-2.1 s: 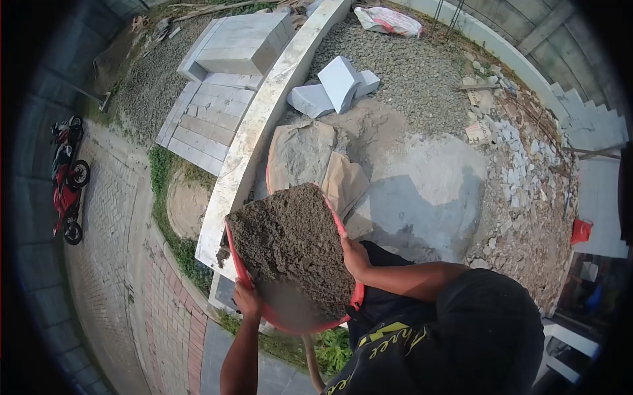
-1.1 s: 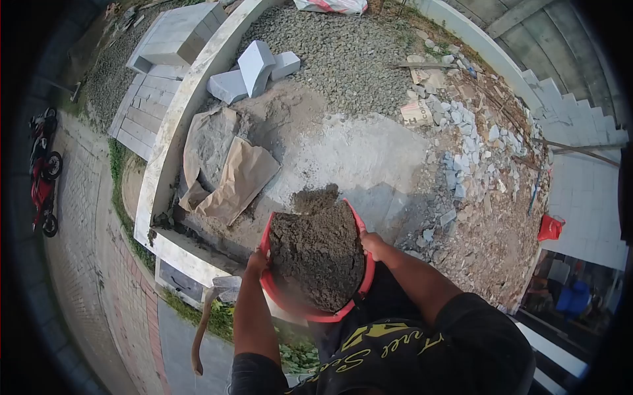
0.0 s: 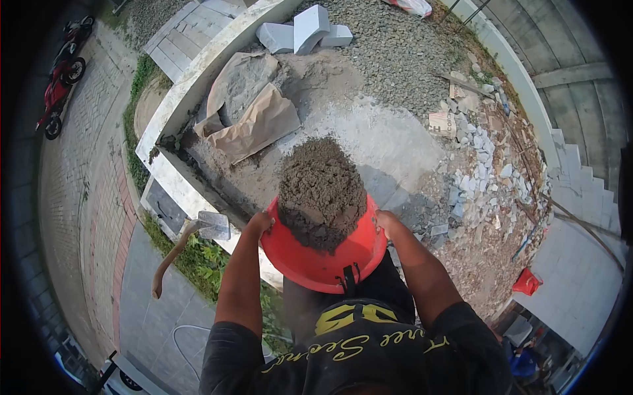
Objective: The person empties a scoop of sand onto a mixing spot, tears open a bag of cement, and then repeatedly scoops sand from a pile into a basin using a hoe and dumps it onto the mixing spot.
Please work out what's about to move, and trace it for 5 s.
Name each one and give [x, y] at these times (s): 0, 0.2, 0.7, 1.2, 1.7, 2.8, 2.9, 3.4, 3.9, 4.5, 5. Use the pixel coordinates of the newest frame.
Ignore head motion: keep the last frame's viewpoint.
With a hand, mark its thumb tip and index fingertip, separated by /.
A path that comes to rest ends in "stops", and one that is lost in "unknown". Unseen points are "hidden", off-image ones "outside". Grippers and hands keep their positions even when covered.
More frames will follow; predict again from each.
red plastic scoop basin: [323, 245] [324, 242] [346, 210] [470, 224] [448, 247] hidden hidden hidden [487, 165] stops
torn brown paper cement bag: [247, 107] [247, 107] [247, 107] [247, 107] [247, 107] [247, 107] [247, 107] [247, 107] [247, 107] [242, 103] [235, 98]
left hand: [272, 223]/[270, 224] [266, 234]/[267, 232] [252, 203]/[257, 199] [252, 267]/[250, 268] [282, 217]/[280, 216] [294, 99]/[292, 107] [277, 95]/[274, 103] [311, 129]/[319, 139] [217, 129]/[206, 147] [208, 124]/[207, 127] [195, 99]/[195, 101]
right hand: [375, 209]/[373, 218] [381, 212]/[377, 219] [410, 209]/[406, 214] [459, 255]/[468, 257] [485, 255]/[483, 253] [411, 28]/[412, 26] [393, 12]/[396, 12] [286, 2]/[294, 3] [261, 53]/[266, 49] [257, 51]/[260, 52] [259, 45]/[262, 48]

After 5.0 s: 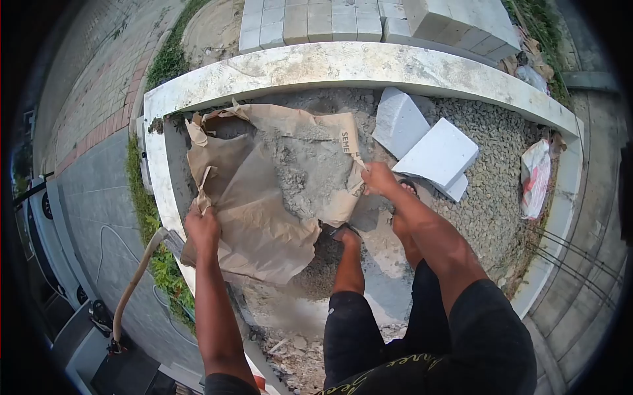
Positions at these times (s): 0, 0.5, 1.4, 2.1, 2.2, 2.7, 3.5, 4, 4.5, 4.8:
torn brown paper cement bag: [275, 188] [290, 193] [293, 186] [323, 203] [337, 206] [440, 234] [526, 228] [502, 215] [489, 212] [489, 212]
left hand: [208, 208]/[207, 203] [241, 216]/[237, 207] [257, 223]/[254, 213] [291, 238]/[290, 224] [307, 250]/[307, 234] [480, 281]/[482, 269] [554, 249]/[555, 244] [525, 230]/[527, 225] [422, 334]/[417, 319] [353, 388]/[337, 384]
right hand: [362, 170]/[360, 176] [370, 198]/[374, 194] [368, 166]/[373, 175] [387, 199]/[388, 206] [398, 210]/[399, 217] [473, 252]/[468, 253] [513, 261]/[508, 261] [490, 253]/[482, 253] [467, 327]/[465, 328] [470, 332]/[465, 331]

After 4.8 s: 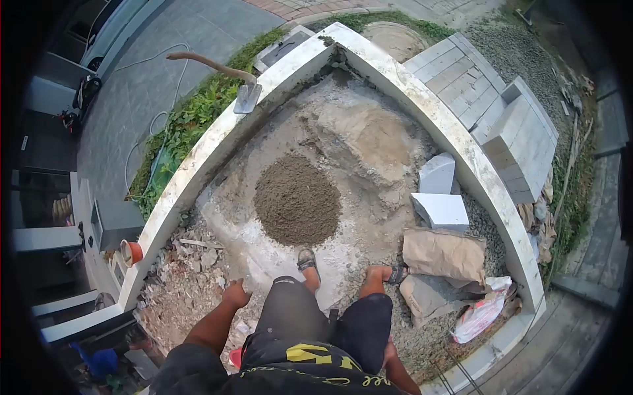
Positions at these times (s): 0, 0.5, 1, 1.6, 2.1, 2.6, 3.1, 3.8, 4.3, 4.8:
red plastic scoop basin: [235, 357] [235, 357] [235, 357] [235, 357] [237, 365] [218, 369] [171, 338] [129, 206] [135, 129] [162, 70]
hoe with wooden handle: [220, 68] [220, 68] [220, 68] [220, 68] [220, 68] [220, 68] [220, 68] [221, 78] [268, 86] [291, 74]
left hand: [252, 295]/[241, 280] [207, 320]/[207, 322] [231, 341]/[238, 342] [224, 353]/[230, 352] [231, 344]/[236, 348] [214, 375]/[217, 377] [163, 340]/[166, 343] [122, 216]/[125, 216] [125, 141]/[126, 140] [139, 85]/[142, 84]
right hand: [383, 336]/[374, 338] [320, 273]/[327, 276] [158, 180]/[163, 177] [173, 301]/[176, 285] [177, 273]/[182, 266] [175, 294]/[181, 294] [178, 223]/[188, 220] [165, 61]/[169, 53] [236, 66]/[243, 68] [251, 41]/[258, 42]

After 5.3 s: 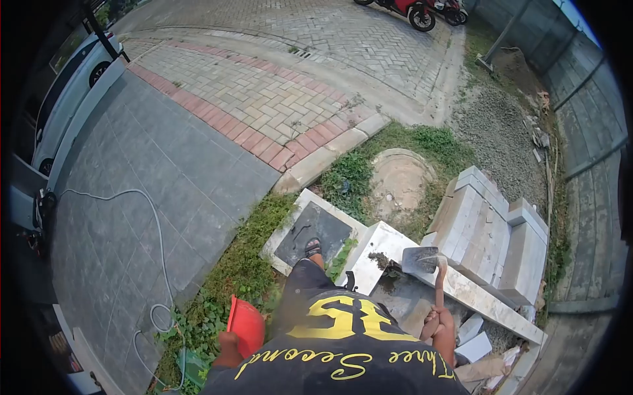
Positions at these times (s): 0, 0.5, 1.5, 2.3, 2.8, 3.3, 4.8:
red plastic scoop basin: [246, 326] [227, 181] [251, 73] [308, 39] [370, 14] [396, 15] [473, 22]
hoe with wooden handle: [439, 286] [417, 237] [351, 119] [373, 71] [402, 57] [427, 45] [466, 39]
left hand: [230, 332]/[229, 333] [206, 185]/[205, 186] [246, 72]/[242, 74] [303, 39]/[302, 40] [366, 14]/[366, 15] [391, 13]/[391, 14] [469, 19]/[470, 19]
right hand: [433, 306]/[434, 307] [409, 207]/[412, 209] [335, 79]/[336, 80] [365, 43]/[366, 43] [398, 33]/[399, 34] [429, 27]/[430, 27] [469, 26]/[468, 26]

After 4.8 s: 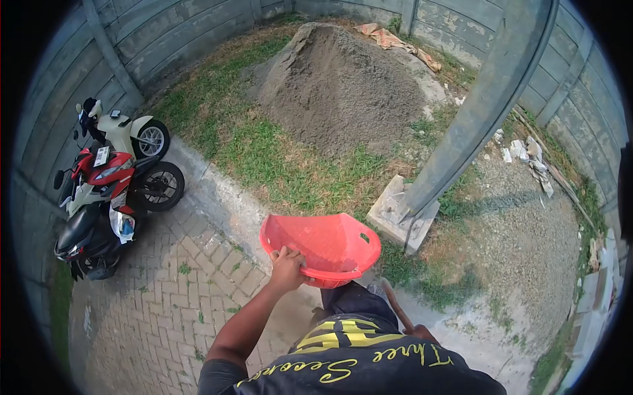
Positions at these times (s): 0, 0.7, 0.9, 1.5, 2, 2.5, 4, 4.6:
red plastic scoop basin: [320, 248] [311, 141] [310, 129] [305, 132] stops
hoe with wooden handle: [398, 308] [331, 164] [317, 137] [334, 85] [332, 72] [323, 90] [309, 89] [334, 70]

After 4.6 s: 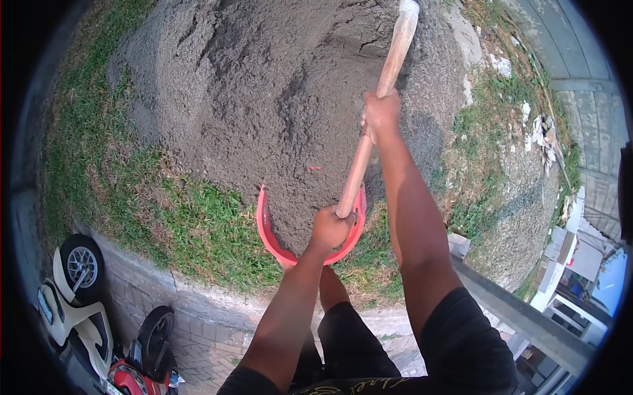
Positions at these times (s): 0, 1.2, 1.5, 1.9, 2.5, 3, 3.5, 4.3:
red plastic scoop basin: [310, 217] [310, 217] [310, 217] [310, 217] [310, 217] [310, 217] [311, 218] [325, 238]
hoe with wooden handle: [382, 99] [365, 177] [336, 171] [338, 225] [322, 169] [302, 163] stops
left hand: [355, 216]/[349, 217] [327, 309]/[318, 305] [337, 274]/[328, 276] [312, 352]/[300, 347] [331, 223]/[313, 225] [285, 228]/[273, 202] [251, 211]/[257, 213] [267, 246]/[276, 252]
right hand: [367, 95]/[377, 96] [340, 192]/[350, 188] [324, 169]/[327, 172] [315, 253]/[325, 246] [364, 187]/[361, 193] [362, 242]/[364, 248] [366, 203]/[358, 210] [377, 249]/[365, 258]

